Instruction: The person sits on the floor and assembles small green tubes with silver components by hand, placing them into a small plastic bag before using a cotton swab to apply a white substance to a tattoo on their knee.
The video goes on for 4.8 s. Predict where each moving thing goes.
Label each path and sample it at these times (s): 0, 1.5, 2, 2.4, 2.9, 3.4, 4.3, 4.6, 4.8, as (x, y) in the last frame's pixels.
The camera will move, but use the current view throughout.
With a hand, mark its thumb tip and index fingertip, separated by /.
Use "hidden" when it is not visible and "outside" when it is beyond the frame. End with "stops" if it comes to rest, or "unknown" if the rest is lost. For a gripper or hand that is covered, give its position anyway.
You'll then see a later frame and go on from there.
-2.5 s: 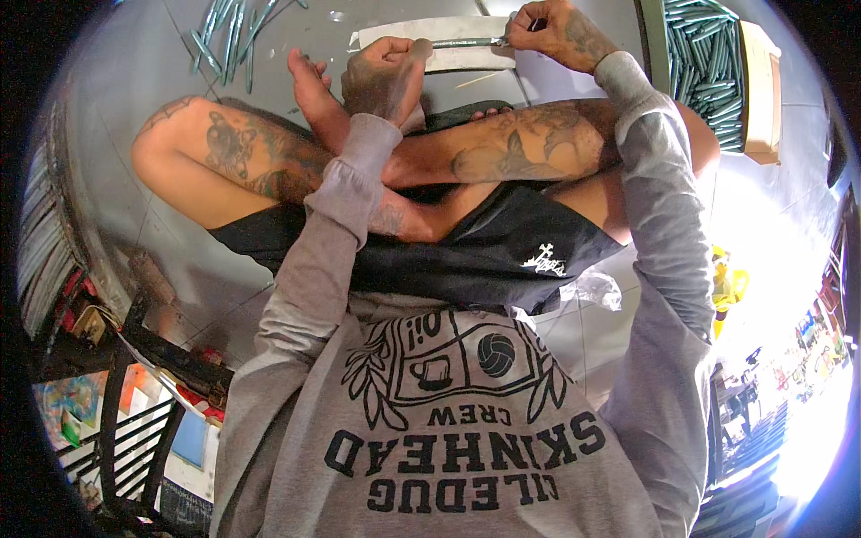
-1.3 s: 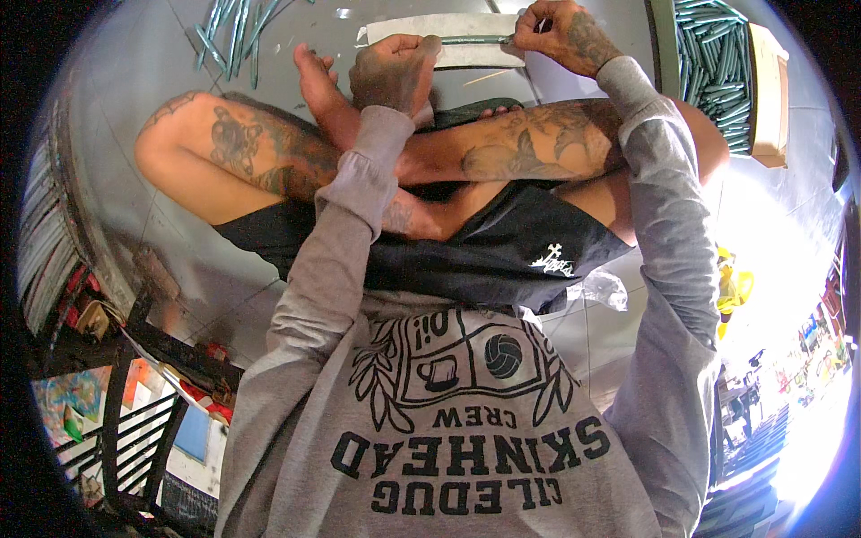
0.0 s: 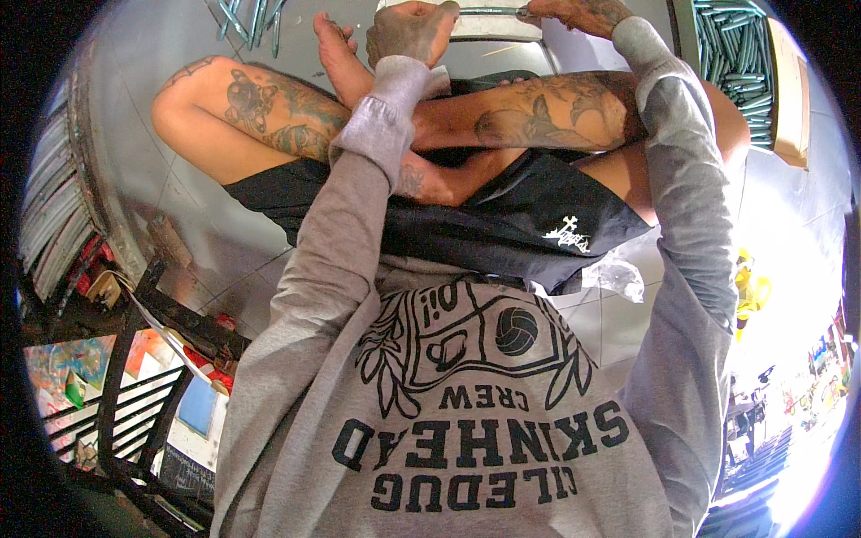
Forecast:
left hand: (450, 9)/(436, 24) (460, 12)/(444, 19) (461, 11)/(446, 20) (465, 5)/(449, 19) (459, 2)/(447, 23) (458, 18)/(439, 32) (438, 29)/(427, 38) (449, 21)/(443, 34) (463, 23)/(451, 39)

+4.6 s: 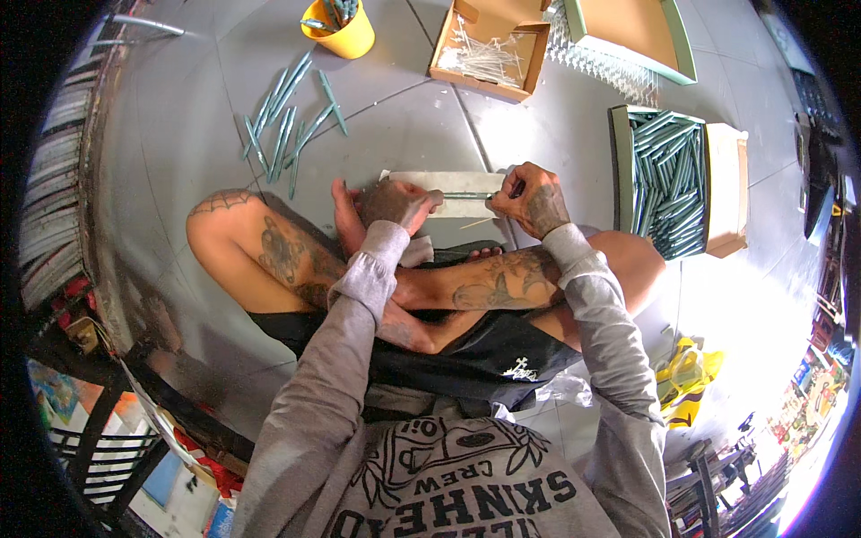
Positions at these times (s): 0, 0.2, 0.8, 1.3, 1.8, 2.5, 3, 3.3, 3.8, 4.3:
green pen: (461, 195) (464, 194) (471, 187) (480, 185) (491, 217) (422, 317) (376, 371) (372, 376) (408, 406) (401, 348)
left hand: (435, 192)/(429, 199) (445, 195)/(434, 205) (437, 182)/(415, 182) (446, 195)/(426, 195) (437, 255)/(454, 200) (397, 419)/(412, 364) (349, 413)/(374, 349) (343, 457)/(349, 377) (326, 465)/(368, 410) (358, 402)/(366, 354)
right hand: (496, 196)/(512, 192) (497, 196)/(514, 191) (506, 184)/(522, 178) (524, 187)/(533, 189) (536, 298)/(535, 301) (474, 397)/(472, 349) (508, 487)/(432, 400) (432, 454)/(433, 406) (428, 438)/(444, 410) (420, 392)/(435, 377)

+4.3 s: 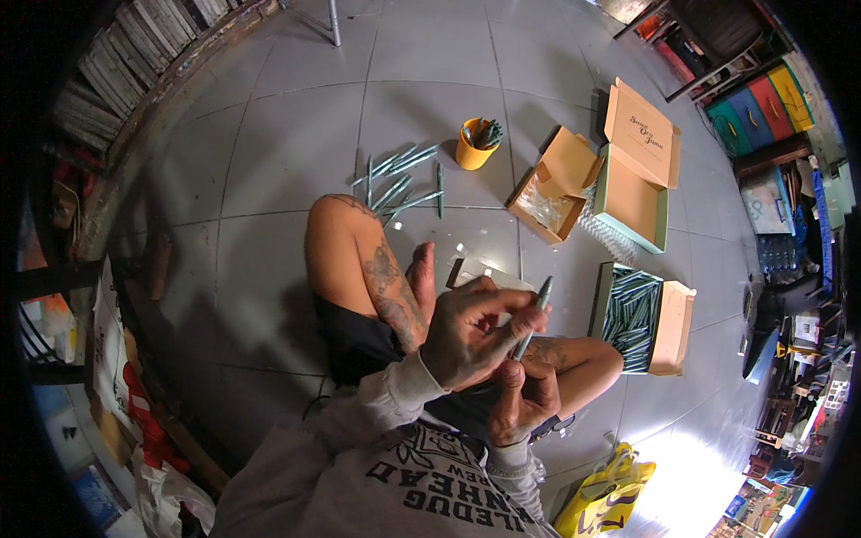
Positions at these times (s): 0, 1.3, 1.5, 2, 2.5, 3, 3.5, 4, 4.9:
green pen: (531, 320) (500, 326) (495, 326) (507, 337) (493, 312) (487, 308) (500, 319) (494, 321) (483, 345)
left hand: (540, 319)/(534, 307) (510, 322)/(509, 313) (515, 295)/(519, 296) (534, 295)/(531, 291) (517, 271)/(511, 262) (496, 261)/(491, 261) (508, 323)/(505, 301) (503, 323)/(504, 346) (505, 372)/(493, 342)
right hand: (508, 367)/(509, 367) (476, 378)/(460, 381) (476, 380)/(463, 390) (499, 346)/(482, 339) (475, 362)/(479, 322) (475, 358)/(494, 343) (495, 365)/(513, 362) (483, 370)/(508, 372) (493, 396)/(528, 372)

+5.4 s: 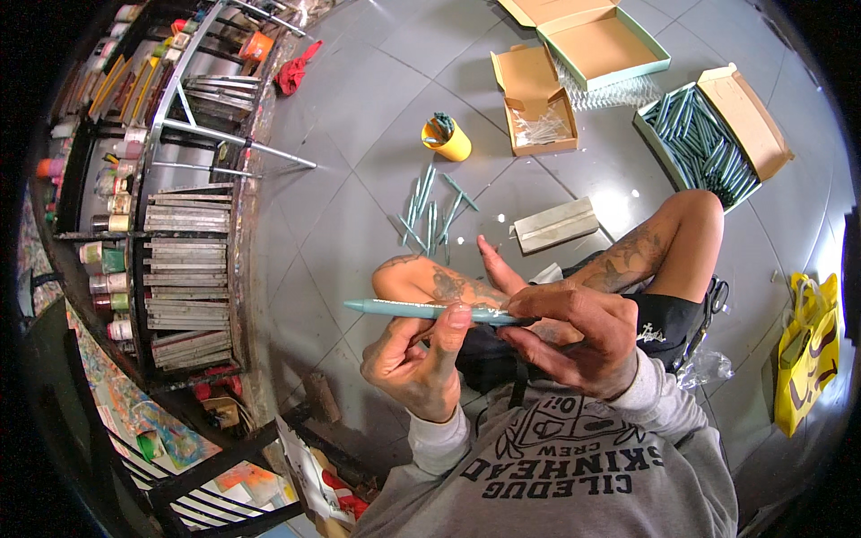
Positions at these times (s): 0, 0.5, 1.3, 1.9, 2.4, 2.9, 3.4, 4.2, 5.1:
green pen: (430, 312) (433, 318) (444, 301) (448, 298) (454, 290) (453, 285) (463, 284) (446, 288) (511, 257)
left hand: (447, 306)/(440, 314) (467, 312)/(446, 306) (481, 311)/(459, 310) (485, 306)/(462, 306) (480, 304)/(467, 299) (481, 298)/(466, 294) (487, 305)/(483, 295) (466, 299)/(463, 290) (506, 308)/(502, 278)
right hand: (517, 328)/(524, 310) (531, 325)/(525, 316) (530, 329)/(525, 326) (534, 334)/(533, 332) (542, 337)/(535, 326) (531, 325)/(529, 320) (526, 329)/(530, 326) (517, 329)/(511, 326) (520, 306)/(518, 288)

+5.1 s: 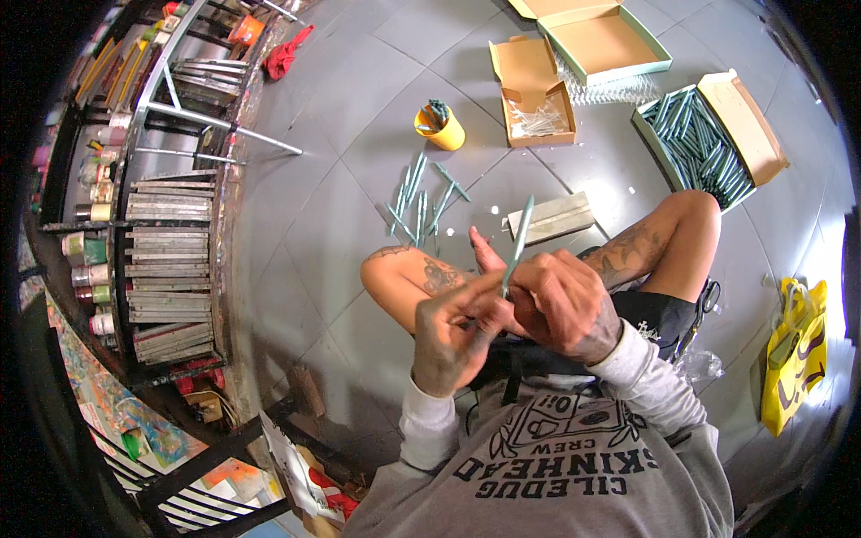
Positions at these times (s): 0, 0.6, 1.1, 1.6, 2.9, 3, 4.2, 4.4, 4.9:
green pen: (515, 252) (510, 252) (521, 261) (520, 270) (504, 270) (504, 270) (480, 260) (449, 235) (408, 216)
clear plastic pen sleeve: hidden hidden (526, 246) (527, 233) (518, 198) (518, 196) (577, 145) hidden hidden
left hand: (510, 305)/(504, 273) (515, 320)/(521, 296) (519, 325)/(527, 306) (515, 334)/(524, 317) (499, 335)/(509, 324) (498, 335)/(508, 325) (486, 314)/(496, 304) (472, 272)/(480, 261) (466, 217)/(454, 207)
right hand: (522, 302)/(523, 284) (523, 314)/(527, 285) (541, 271)/(542, 253) (543, 252)/(550, 238) (532, 177)/(536, 166) (532, 172)/(536, 163) (591, 133)/(588, 124) (628, 185)/(625, 183) (619, 268)/(616, 249)

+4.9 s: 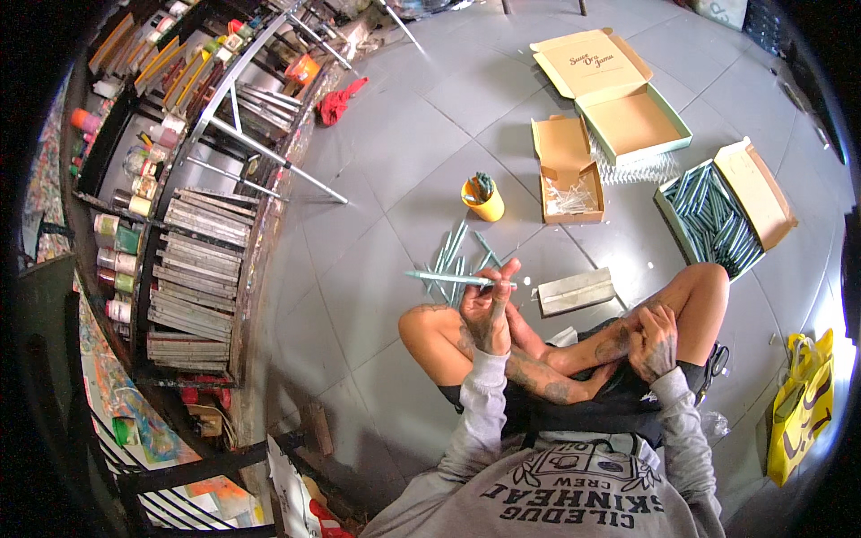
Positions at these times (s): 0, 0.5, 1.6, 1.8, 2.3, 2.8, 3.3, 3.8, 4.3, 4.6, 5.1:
green pen: (455, 278) (485, 309) (499, 184) (485, 174) (485, 190) hidden hidden hidden hidden hidden hidden
left hand: (506, 284)/(496, 274) (543, 307)/(521, 258) (507, 312)/(504, 311) (508, 309)/(504, 309) (507, 310)/(504, 308) (567, 410)/(555, 411) (426, 402)/(436, 411) (501, 363)/(497, 363) (525, 299)/(517, 290) (544, 298)/(533, 275) (568, 318)/(564, 278)
right hand: (635, 335)/(633, 318) (548, 292)/(541, 295) (515, 157)/(510, 158) (494, 158)/(493, 156) (491, 168)/(492, 159) (641, 296)/(644, 279) (624, 330)/(623, 315) (608, 338)/(610, 329) (648, 272)/(648, 262) (666, 267)/(666, 258) (708, 204)/(713, 207)

